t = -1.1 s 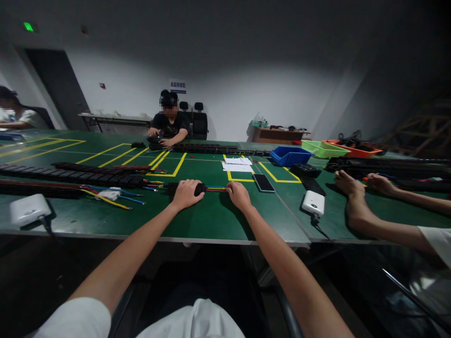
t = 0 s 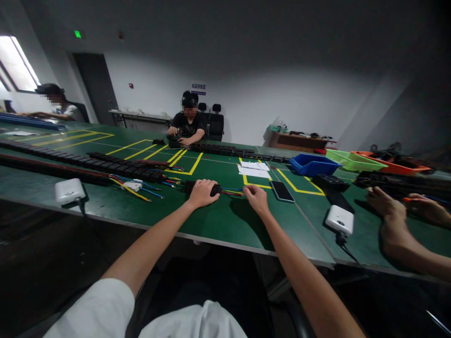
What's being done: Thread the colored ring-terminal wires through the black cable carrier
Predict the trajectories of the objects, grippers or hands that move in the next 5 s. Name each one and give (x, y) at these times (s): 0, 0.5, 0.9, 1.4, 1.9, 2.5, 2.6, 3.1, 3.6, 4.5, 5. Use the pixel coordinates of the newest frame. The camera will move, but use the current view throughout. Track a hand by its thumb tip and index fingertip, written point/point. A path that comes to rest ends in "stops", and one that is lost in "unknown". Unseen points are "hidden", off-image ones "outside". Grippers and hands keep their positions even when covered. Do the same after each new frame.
black cable carrier: (203, 189) (202, 189) (202, 189) (201, 188) (204, 182) (206, 180) stops
bundle of colored ring-terminal wires: (232, 192) (232, 194) (228, 194) (230, 192) (229, 187) (231, 187) (232, 186) (235, 183) stops
left hand: (218, 194)/(217, 186) (218, 194)/(217, 186) (218, 194)/(217, 186) (218, 193)/(218, 186) (219, 190)/(219, 180) (210, 179)/(209, 177) (211, 181)/(211, 177) (211, 184)/(212, 175) (212, 183)/(211, 177) stops
right hand: (245, 189)/(243, 191) (242, 192)/(244, 197) (229, 212)/(230, 203) (248, 194)/(249, 191) (237, 193)/(233, 187) (240, 189)/(238, 191) (241, 187)/(240, 190) (244, 181)/(244, 189) (246, 180)/(245, 182) (247, 180)/(249, 182) (251, 179)/(249, 182)

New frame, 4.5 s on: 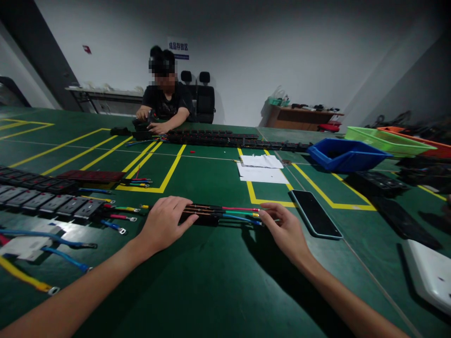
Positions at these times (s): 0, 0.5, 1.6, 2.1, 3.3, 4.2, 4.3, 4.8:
right hand: (259, 210)/(260, 207) (266, 208)/(261, 207) (265, 214)/(269, 201) (261, 212)/(266, 212) (262, 208)/(264, 221) (260, 207)/(262, 220) (261, 206)/(261, 216) (254, 220)/(255, 206)

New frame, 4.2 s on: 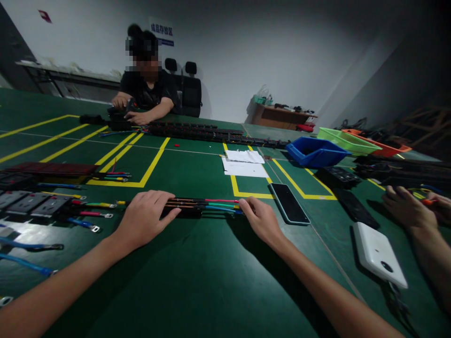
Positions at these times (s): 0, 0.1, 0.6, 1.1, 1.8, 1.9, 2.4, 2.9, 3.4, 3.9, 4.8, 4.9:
right hand: (241, 199)/(244, 212) (242, 199)/(242, 208) (236, 212)/(236, 199) (245, 203)/(248, 216) (258, 197)/(253, 205) (257, 197)/(251, 203) (245, 202)/(239, 206) (247, 211)/(242, 192) (251, 203)/(247, 202) (243, 209)/(239, 206) (247, 211)/(243, 206) (247, 210)/(243, 207)

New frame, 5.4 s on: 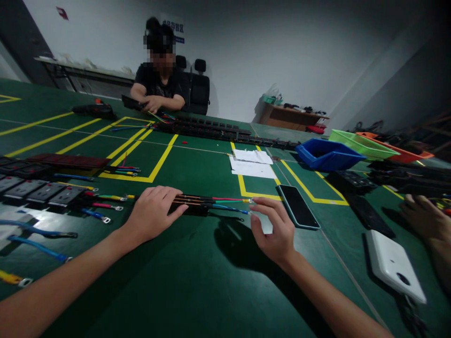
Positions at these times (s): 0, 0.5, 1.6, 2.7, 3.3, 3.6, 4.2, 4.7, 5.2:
right hand: (256, 215)/(249, 210) (256, 206)/(254, 202) (250, 209)/(251, 213) (250, 210)/(258, 222) (255, 214)/(263, 230) (255, 207)/(259, 220) (254, 209)/(260, 224) (251, 206)/(257, 222) (254, 201)/(255, 217)

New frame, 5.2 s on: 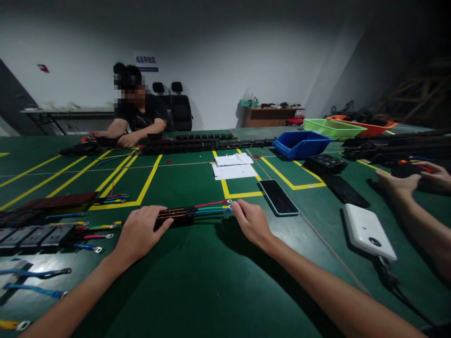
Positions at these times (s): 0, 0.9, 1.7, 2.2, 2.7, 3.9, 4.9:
right hand: (232, 203)/(238, 217) (233, 204)/(242, 220) (231, 206)/(239, 219) (227, 210)/(239, 225) (224, 211)/(237, 223) (227, 208)/(221, 203) (228, 208)/(224, 209)

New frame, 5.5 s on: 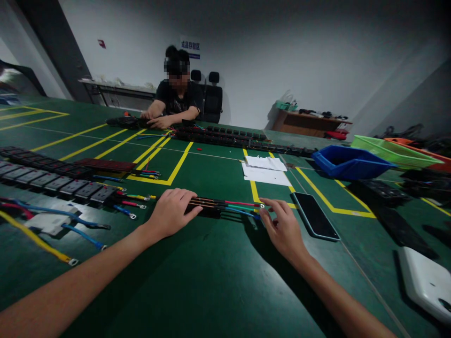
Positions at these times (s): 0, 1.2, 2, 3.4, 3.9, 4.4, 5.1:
right hand: (261, 210)/(258, 202) (262, 213)/(258, 205) (255, 226)/(255, 198) (265, 212)/(263, 199) (267, 214)/(263, 198) (267, 212)/(264, 200) (258, 221)/(256, 197)

